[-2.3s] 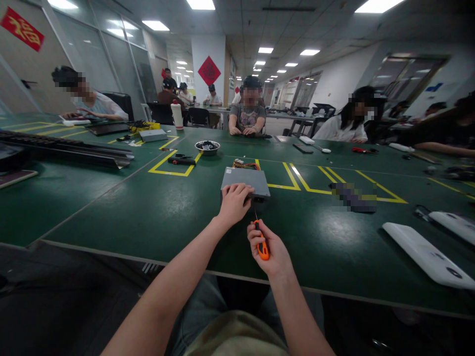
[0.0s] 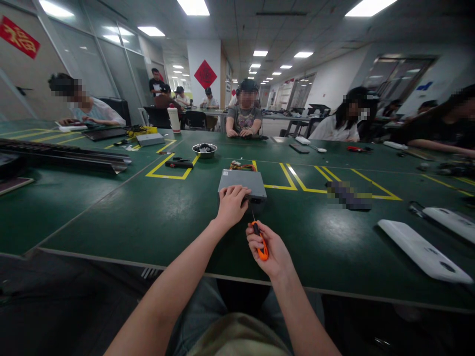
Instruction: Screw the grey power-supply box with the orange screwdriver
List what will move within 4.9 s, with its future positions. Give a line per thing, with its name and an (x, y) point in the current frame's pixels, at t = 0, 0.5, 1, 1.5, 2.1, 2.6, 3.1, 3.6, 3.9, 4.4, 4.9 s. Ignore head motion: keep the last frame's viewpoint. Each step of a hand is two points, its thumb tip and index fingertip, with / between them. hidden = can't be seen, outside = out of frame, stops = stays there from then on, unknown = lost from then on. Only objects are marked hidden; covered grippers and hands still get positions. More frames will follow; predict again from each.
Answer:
orange and black screwdriver: (258, 235) (258, 235) (260, 235) (257, 235) (256, 237) (260, 237) (259, 235) (258, 236) (262, 236) (263, 238) (273, 240)
right hand: (256, 225)/(252, 223) (258, 223)/(250, 221) (259, 224)/(253, 221) (256, 225)/(253, 221) (257, 227)/(252, 224) (256, 227)/(255, 225) (257, 227)/(255, 224) (257, 226)/(253, 223) (259, 227)/(255, 224) (262, 229)/(256, 226) (273, 231)/(268, 228)

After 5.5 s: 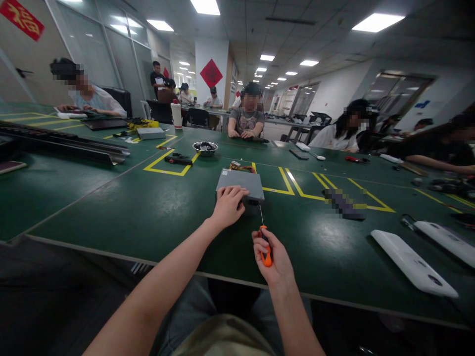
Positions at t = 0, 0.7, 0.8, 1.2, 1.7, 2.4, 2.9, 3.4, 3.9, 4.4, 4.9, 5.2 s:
orange and black screwdriver: (265, 239) (266, 238) (266, 239) (264, 239) (264, 240) (268, 238) (268, 238) (271, 239) (270, 239) (268, 239) (260, 242) (254, 238)
left hand: (241, 204)/(250, 194) (240, 202)/(249, 194) (239, 202)/(249, 194) (239, 203)/(250, 194) (240, 204)/(250, 195) (251, 208)/(259, 194) (256, 205)/(260, 195) (258, 204)/(260, 195) (258, 203)/(259, 195) (258, 204)/(260, 196) (243, 204)/(253, 188) (242, 203)/(250, 190)
right hand: (263, 230)/(263, 229) (261, 239)/(269, 233) (261, 241)/(271, 234) (263, 238)/(262, 232) (266, 235)/(262, 230) (266, 231)/(266, 228) (265, 230)/(263, 227) (268, 228)/(266, 226) (267, 226)/(266, 226) (267, 227)/(266, 226) (260, 230)/(257, 231) (253, 223)/(250, 225)

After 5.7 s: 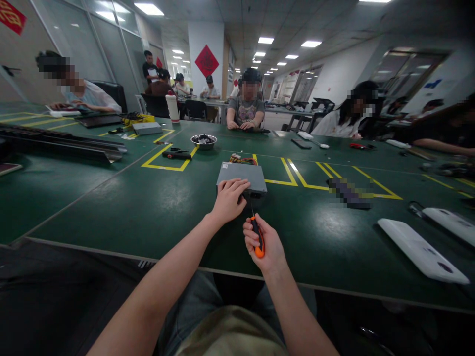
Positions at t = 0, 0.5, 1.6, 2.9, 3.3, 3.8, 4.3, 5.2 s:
right hand: (254, 216)/(251, 219) (253, 215)/(247, 219) (251, 221)/(252, 221) (253, 223)/(254, 221) (253, 223)/(248, 220) (252, 228)/(255, 225) (252, 223)/(253, 222) (253, 222)/(250, 220)

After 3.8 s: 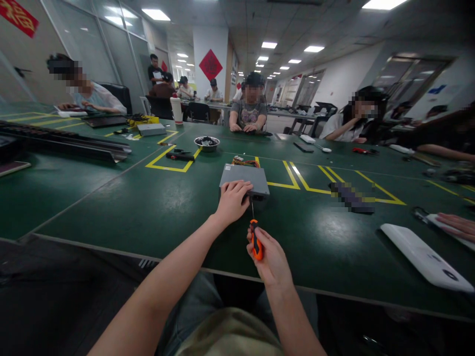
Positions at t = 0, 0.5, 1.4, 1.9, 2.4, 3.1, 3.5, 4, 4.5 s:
orange and black screwdriver: (255, 234) (254, 233) (255, 232) (261, 237) (271, 237) (276, 235) (277, 234) (279, 233) (275, 235)
right hand: (255, 230)/(258, 227) (255, 225)/(256, 224) (256, 223)/(253, 221) (262, 226)/(258, 226) (272, 227)/(269, 226) (273, 225)/(272, 224) (277, 227)/(278, 223) (278, 234)/(283, 225) (274, 230)/(275, 226)

